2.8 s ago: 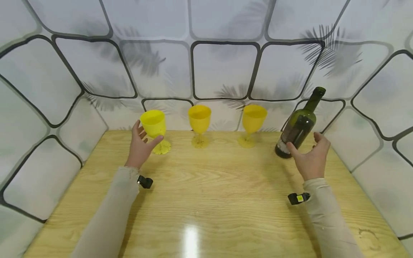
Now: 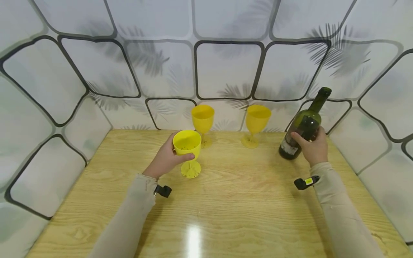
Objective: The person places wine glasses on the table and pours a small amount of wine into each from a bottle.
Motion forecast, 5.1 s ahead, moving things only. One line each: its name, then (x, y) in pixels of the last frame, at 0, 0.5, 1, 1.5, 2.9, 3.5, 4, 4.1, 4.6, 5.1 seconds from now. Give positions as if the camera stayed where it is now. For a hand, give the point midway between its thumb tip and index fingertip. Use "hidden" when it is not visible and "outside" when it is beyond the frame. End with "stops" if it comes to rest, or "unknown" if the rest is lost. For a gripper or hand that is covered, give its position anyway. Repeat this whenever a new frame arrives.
dark green wine bottle: (304, 128) (302, 130) (293, 136) (283, 143) (275, 147) stops
right hand: (302, 127) (301, 130) (292, 136) (282, 142) (270, 141) stops

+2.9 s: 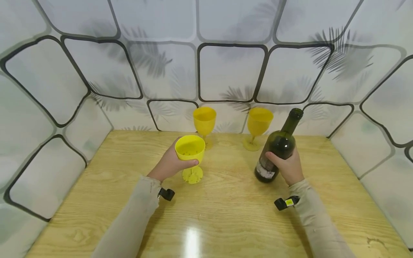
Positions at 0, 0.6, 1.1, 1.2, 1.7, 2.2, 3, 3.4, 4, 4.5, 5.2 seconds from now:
dark green wine bottle: (277, 150) (278, 150) (277, 151) (278, 151) (278, 151) (278, 151) (278, 151) (278, 152) (278, 152) (270, 155) (256, 156)
right hand: (272, 144) (272, 144) (272, 146) (272, 146) (272, 146) (272, 146) (273, 146) (273, 146) (273, 146) (266, 151) (250, 151)

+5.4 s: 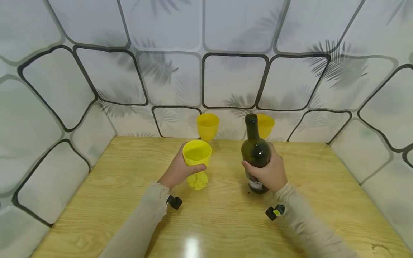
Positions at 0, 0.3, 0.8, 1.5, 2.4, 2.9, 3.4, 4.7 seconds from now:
dark green wine bottle: (256, 156) (254, 154) (254, 153) (257, 151) (255, 147) (254, 145) (255, 147) hidden

